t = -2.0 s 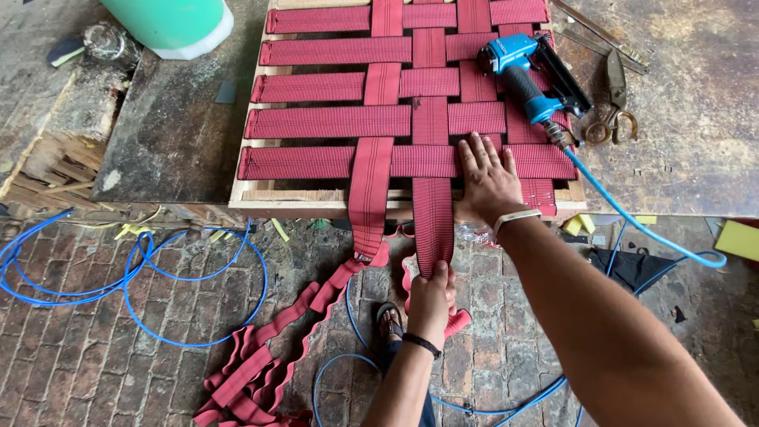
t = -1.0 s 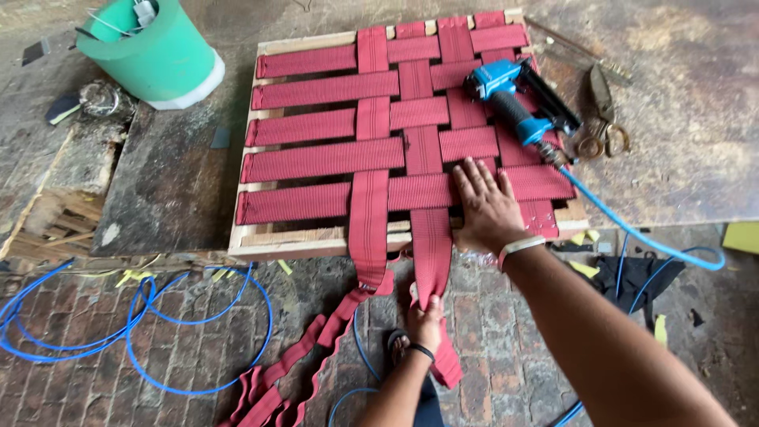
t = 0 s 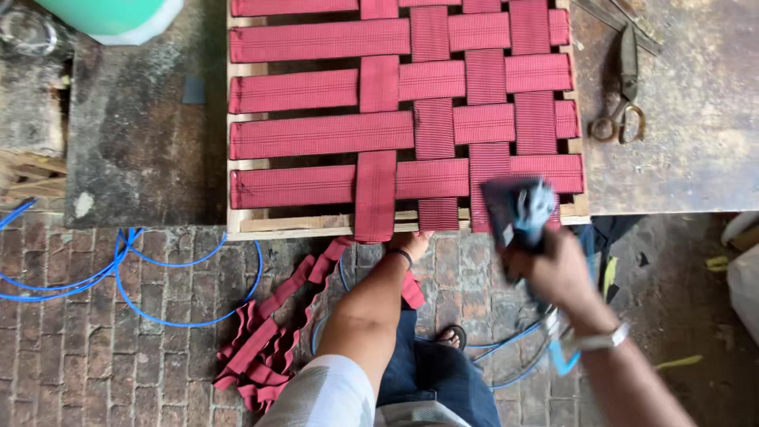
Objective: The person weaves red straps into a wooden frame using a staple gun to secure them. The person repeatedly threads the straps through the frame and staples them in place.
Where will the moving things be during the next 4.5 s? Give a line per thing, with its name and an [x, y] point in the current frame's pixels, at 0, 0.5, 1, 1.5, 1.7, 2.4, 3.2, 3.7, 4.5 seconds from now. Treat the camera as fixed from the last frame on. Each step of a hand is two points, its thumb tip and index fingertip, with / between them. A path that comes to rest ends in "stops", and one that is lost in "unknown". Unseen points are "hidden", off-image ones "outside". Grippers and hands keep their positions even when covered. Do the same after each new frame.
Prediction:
blue pneumatic staple gun: [522, 216] [497, 265] [461, 259] [446, 251] [461, 251] [504, 201] [381, 141] [329, 24] [231, 49]
blue air hose: [562, 361] [533, 408] [521, 405] [507, 391] [509, 397] [552, 362] [398, 322] [320, 231] hidden
left hand: [432, 229]/[429, 225] [435, 231]/[432, 228] [435, 232]/[435, 232] [434, 233]/[433, 232] [433, 234]/[432, 238] [393, 277]/[395, 277] [376, 202]/[337, 146] [239, 151]/[239, 153] outside
right hand: [508, 253]/[509, 249] [483, 291]/[492, 297] [455, 287]/[468, 295] [441, 277]/[453, 278] [451, 275]/[460, 271] [493, 223]/[511, 206] [384, 161]/[388, 164] [352, 43]/[328, 27] [256, 68]/[264, 76]

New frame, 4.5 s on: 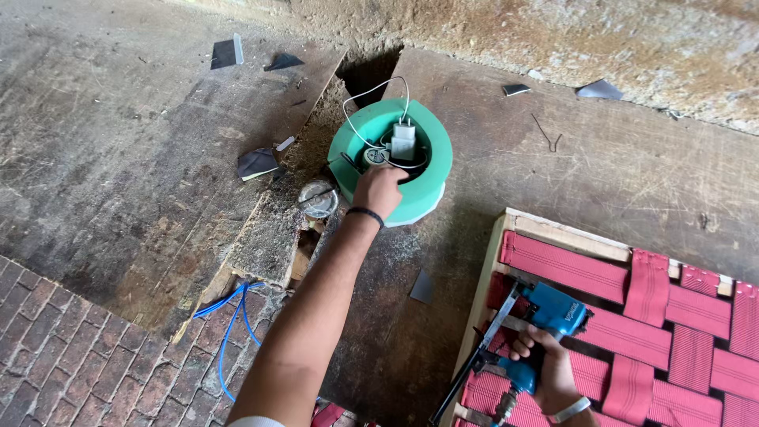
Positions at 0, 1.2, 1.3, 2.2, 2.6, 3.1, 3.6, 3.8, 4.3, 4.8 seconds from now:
blue pneumatic staple gun: [536, 327] [540, 328] [542, 331] [552, 327] [569, 352] outside outside outside outside outside
strip of metal staples: hidden [415, 162] [417, 179] [390, 299] [388, 293] outside outside outside outside outside
strip of metal staples: hidden hidden [419, 182] [398, 307] [401, 301] [406, 309] stops
strip of metal staples: hidden hidden [420, 178] [420, 280] stops
left hand: [396, 176]/[408, 170] [417, 170]/[416, 155] [404, 186]/[399, 166] [387, 291]/[385, 285] [382, 293]/[380, 278] outside outside outside outside outside
right hand: [531, 327]/[534, 336] [534, 328]/[535, 340] [536, 331]/[537, 341] [547, 330]/[550, 340] [565, 365]/[562, 358] outside outside outside outside outside

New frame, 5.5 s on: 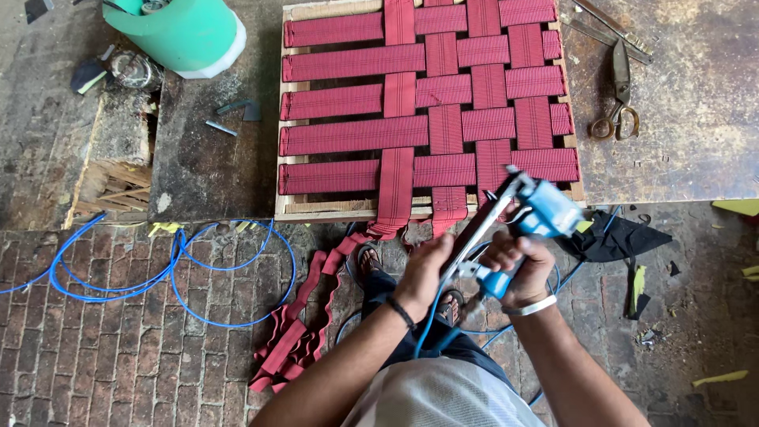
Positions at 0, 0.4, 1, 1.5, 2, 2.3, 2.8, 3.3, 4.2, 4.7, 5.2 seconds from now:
blue pneumatic staple gun: [524, 223] [515, 226] [502, 215] [500, 158] [489, 154] [489, 154] [489, 154] [489, 154] [489, 154] [489, 154] [483, 145]
red webbing strap: [394, 206] [394, 206] [394, 206] [406, 208] [412, 200] [405, 201] [412, 205] [418, 200] [408, 205] [403, 209] [411, 206]
blue air hose: [444, 343] [472, 359] [562, 368] [647, 271] [623, 274] stops
left hand: [445, 236]/[469, 241] [456, 227]/[479, 251] [431, 241]/[434, 241] [397, 170]/[388, 178] [404, 162]/[412, 170] [398, 131]/[419, 150] [413, 145]/[415, 157] [420, 152]/[425, 155] [413, 227]/[420, 248] [407, 232]/[413, 245] [417, 229]/[416, 242]
right hand: [525, 241]/[510, 214] [511, 246]/[497, 235] [493, 236]/[499, 237] [490, 183]/[493, 150] [417, 176]/[407, 185] [403, 192]/[397, 202] [400, 226]/[426, 208] [418, 224]/[431, 156] [423, 218]/[430, 150] [419, 219]/[428, 147] [475, 179]/[499, 146]

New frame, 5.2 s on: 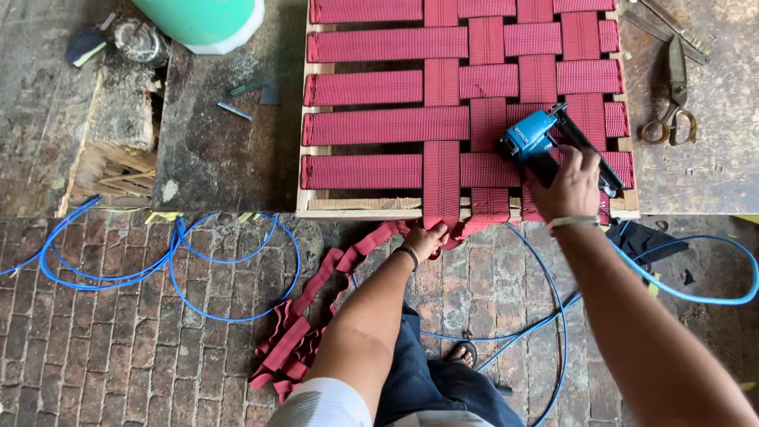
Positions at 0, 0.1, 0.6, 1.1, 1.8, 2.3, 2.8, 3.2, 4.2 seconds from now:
blue pneumatic staple gun: [550, 147] [552, 147] [486, 244] [465, 235] [442, 228] [470, 226] [492, 229] [589, 160] [582, 146]
large metal scissors: [675, 95] [675, 95] [675, 95] [675, 95] [675, 95] [675, 95] [675, 95] [675, 95] [688, 109]
red webbing strap: [441, 199] [445, 202] [449, 203] [453, 205] [460, 201] [453, 210] [448, 208] [449, 213] [420, 221]
blue air hose: [682, 295] [711, 303] [520, 385] [504, 386] [485, 382] [496, 377] [513, 387] [756, 279] [734, 234]
left hand: [447, 225]/[445, 238] [447, 226]/[446, 235] [448, 227]/[443, 239] [450, 229]/[445, 242] [446, 233]/[451, 231] [451, 230]/[445, 240] [448, 226]/[452, 231] [458, 248]/[452, 243] [510, 192]/[475, 161]
right hand: [527, 180]/[559, 146] [528, 175]/[566, 138] [471, 270]/[479, 271] [454, 262]/[466, 273] [430, 254]/[446, 263] [453, 247]/[466, 259] [473, 250]/[484, 259] [579, 199]/[589, 151] [651, 147]/[667, 127]

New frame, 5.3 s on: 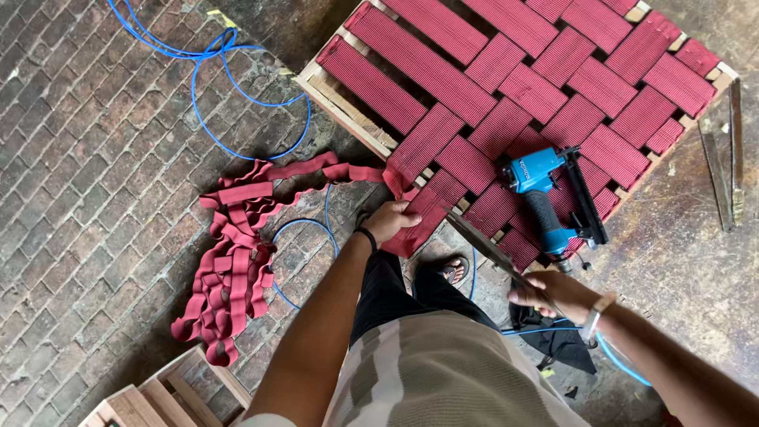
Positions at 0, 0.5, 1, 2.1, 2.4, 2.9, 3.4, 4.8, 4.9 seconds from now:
large metal scissors: [498, 259] [477, 239] [465, 236] [449, 213] [443, 207] [432, 186] [542, 90] [516, 73] [516, 73]
red webbing strap: [415, 231] [422, 229] [423, 230] [383, 234] [382, 239] [373, 238] [286, 143] outside outside
red webbing strap: [398, 178] [398, 178] [398, 178] [405, 194] [402, 200] [380, 204] [315, 176] outside outside
left hand: [419, 217]/[411, 203] [420, 217]/[415, 206] [418, 223]/[408, 225] [390, 191]/[387, 192] [389, 194]/[385, 200] [364, 198]/[362, 200] [253, 115]/[255, 131] outside outside
right hand: [510, 296]/[515, 297] [487, 268]/[499, 277] [467, 259]/[473, 266] [454, 240]/[463, 245] [448, 231]/[454, 239] [437, 210]/[452, 224] [511, 108]/[507, 121] outside outside

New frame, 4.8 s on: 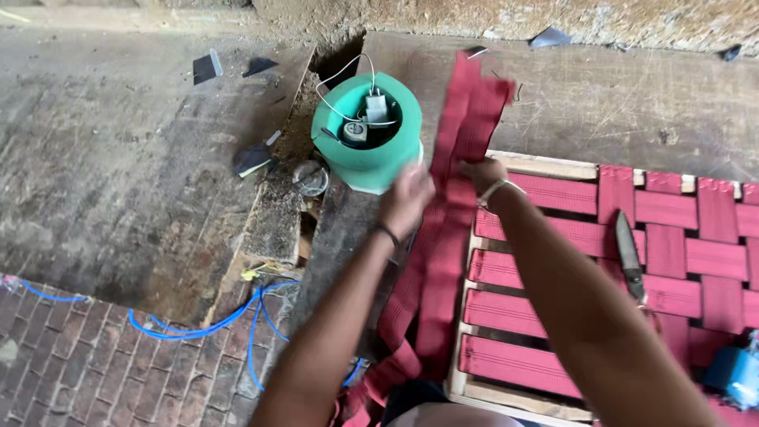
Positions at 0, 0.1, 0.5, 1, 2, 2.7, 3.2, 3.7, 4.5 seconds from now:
red webbing strap: [448, 142] [428, 217] stops
red webbing strap: [477, 136] [486, 167] [534, 242] [670, 393] [610, 424] [585, 403] [567, 400] stops
left hand: [433, 184]/[422, 165] [447, 242]/[434, 214] [446, 268]/[439, 250] [430, 316]/[416, 298] [613, 380]/[618, 376] [594, 384]/[593, 377] [563, 347]/[563, 339] [577, 360]/[564, 336] [572, 369]/[559, 355]
right hand: [455, 161]/[460, 156] [477, 176]/[481, 170] [567, 255]/[563, 248] [707, 420]/[698, 375] outside [612, 393]/[604, 385] [592, 406]/[589, 390] [584, 392]/[584, 380] [596, 399]/[611, 394]

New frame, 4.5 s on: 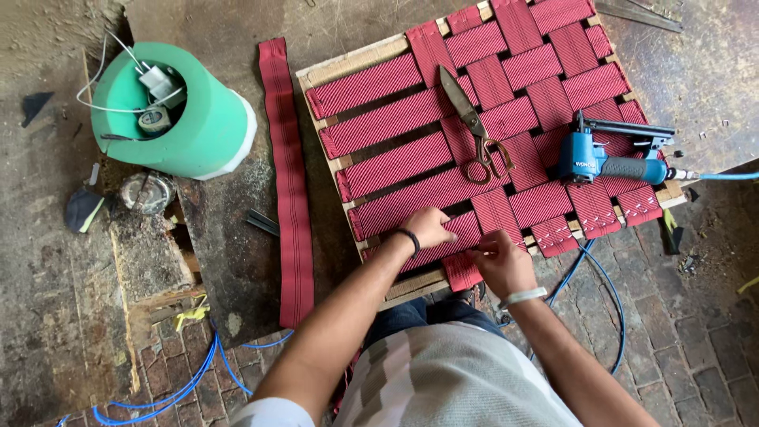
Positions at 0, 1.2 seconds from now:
left hand: [456, 240]/[446, 235] [403, 156]/[411, 157]
right hand: [474, 254]/[484, 243] [403, 199]/[427, 176]

